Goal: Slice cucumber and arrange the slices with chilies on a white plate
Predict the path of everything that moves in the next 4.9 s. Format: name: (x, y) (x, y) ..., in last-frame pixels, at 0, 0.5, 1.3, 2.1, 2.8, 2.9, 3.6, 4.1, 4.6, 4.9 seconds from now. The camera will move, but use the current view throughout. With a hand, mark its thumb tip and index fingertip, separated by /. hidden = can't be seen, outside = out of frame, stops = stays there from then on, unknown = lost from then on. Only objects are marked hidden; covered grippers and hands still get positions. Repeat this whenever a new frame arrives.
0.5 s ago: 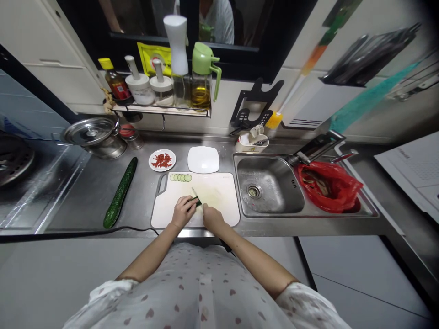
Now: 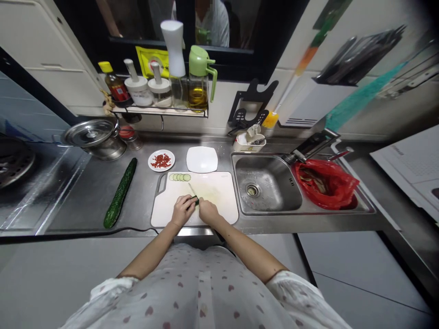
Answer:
kitchen knife with black handle: (198, 198) (201, 203) (196, 197) (202, 207) (208, 216) (210, 218) (216, 208) (219, 203) (221, 203) (223, 202)
thin cucumber slice: hidden hidden hidden hidden hidden hidden (207, 200) (202, 199) (204, 194) (192, 184)
left hand: (194, 202)/(197, 199) (194, 202)/(197, 198) (193, 202)/(197, 198) (193, 203)/(196, 199) (193, 203)/(196, 198) (193, 203)/(196, 198) (188, 201)/(189, 194) (199, 194)/(199, 191) (203, 191)/(202, 190) (190, 183)/(189, 181)
right hand: (203, 207)/(199, 203) (207, 215)/(203, 210) (201, 206)/(198, 202) (209, 218)/(205, 213) (217, 229)/(213, 223) (218, 229)/(215, 224) (220, 210)/(216, 206) (218, 204)/(211, 197) (221, 204)/(216, 197) (227, 205)/(221, 197)

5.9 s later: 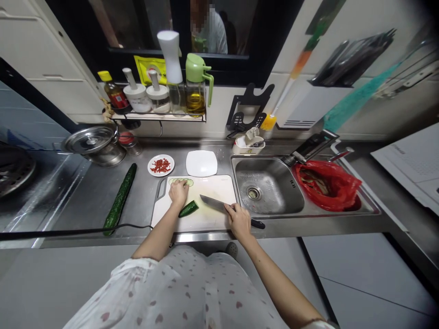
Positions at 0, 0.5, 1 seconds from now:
kitchen knife with black handle: (226, 208) (224, 207) (215, 203)
left hand: (187, 185)/(187, 182) (188, 184)/(187, 181) (187, 202)/(189, 201)
right hand: (229, 212)/(224, 204) (227, 210)/(225, 205) (217, 207)/(216, 211)

